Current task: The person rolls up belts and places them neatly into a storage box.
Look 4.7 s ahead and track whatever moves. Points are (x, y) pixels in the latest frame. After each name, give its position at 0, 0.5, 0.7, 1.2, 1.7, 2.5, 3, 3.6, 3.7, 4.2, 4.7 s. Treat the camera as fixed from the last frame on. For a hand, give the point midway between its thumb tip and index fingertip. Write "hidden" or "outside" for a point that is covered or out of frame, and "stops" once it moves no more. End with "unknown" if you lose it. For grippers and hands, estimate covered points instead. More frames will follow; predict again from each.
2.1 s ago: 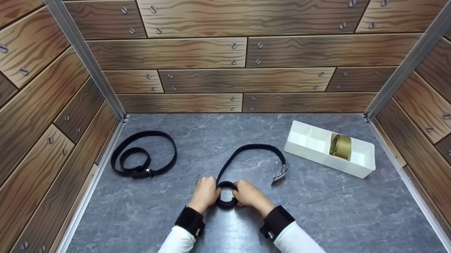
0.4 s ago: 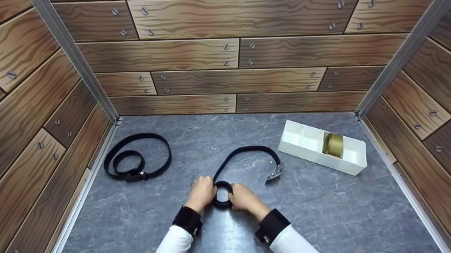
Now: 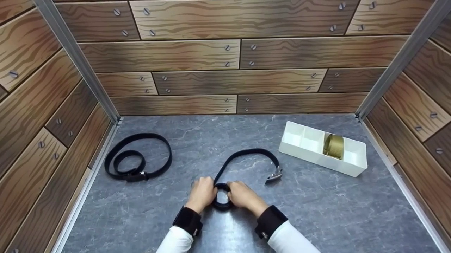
right hand: (235, 193) (235, 191) (234, 189) (233, 186) (233, 187) (234, 188) (252, 179) (264, 187) (264, 187) (236, 189) (232, 186)

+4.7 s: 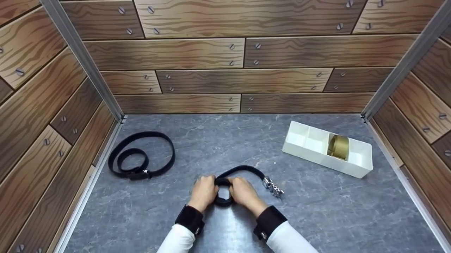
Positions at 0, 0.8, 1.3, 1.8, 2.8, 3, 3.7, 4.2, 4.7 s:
right hand: (235, 185) (239, 189) (242, 187) (242, 188) (242, 187) (243, 191) (242, 184) (243, 189) (243, 189)

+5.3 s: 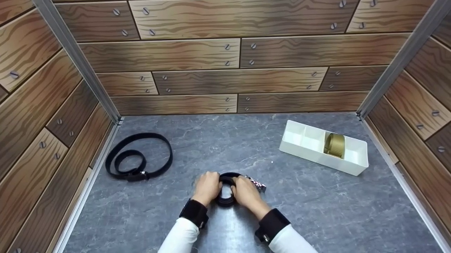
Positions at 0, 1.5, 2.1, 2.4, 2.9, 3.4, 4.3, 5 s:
black belt with shiny silver buckle: (226, 181) (230, 185) (229, 179) (230, 176) (228, 175) (229, 176) (241, 181) (286, 148)
left hand: (225, 183) (227, 185) (228, 170) (228, 165) (227, 164) (228, 166) (241, 178) (233, 188)
right hand: (238, 186) (240, 180) (244, 174) (244, 171) (240, 172) (238, 173) (250, 175) (296, 144)

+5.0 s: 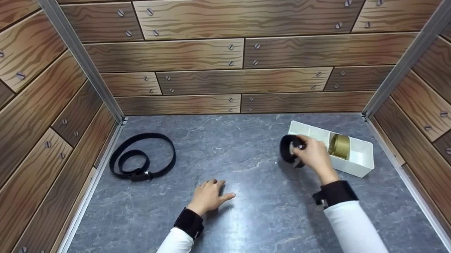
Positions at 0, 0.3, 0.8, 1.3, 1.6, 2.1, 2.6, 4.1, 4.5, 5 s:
black belt with shiny silver buckle: (290, 149) (309, 135) (321, 129) (317, 130) (316, 134) (316, 133) (318, 139) stops
black belt with dark buckle: (143, 154) (143, 154) (143, 154) (143, 154) (143, 154) (143, 154) (143, 154) (194, 143) (201, 144) (221, 143)
left hand: (236, 189) (232, 190) (232, 191) (233, 191) (233, 191) (230, 189) (194, 173) (244, 192) (205, 173) (209, 188)
right hand: (300, 145) (318, 132) (330, 130) (323, 135) (320, 139) (319, 138) (299, 140) (244, 187) (255, 188) (265, 174)

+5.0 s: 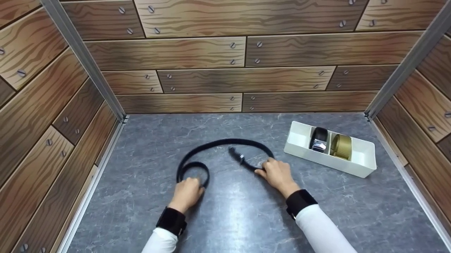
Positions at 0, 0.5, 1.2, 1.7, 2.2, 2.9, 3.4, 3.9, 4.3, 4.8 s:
left hand: (209, 187) (226, 206) (228, 206) (226, 192) (228, 192) (233, 200) (219, 185) (213, 187) (213, 185) (219, 182)
right hand: (266, 174) (273, 165) (248, 178) (242, 182) (242, 185) (236, 185) (236, 185) (238, 186) (235, 192) (232, 199)

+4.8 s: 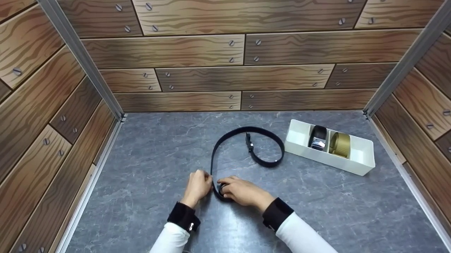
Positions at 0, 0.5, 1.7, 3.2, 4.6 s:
left hand: (218, 181) (225, 189) (224, 187) stops
right hand: (231, 198) (231, 198) (232, 183) (239, 187) (238, 187)

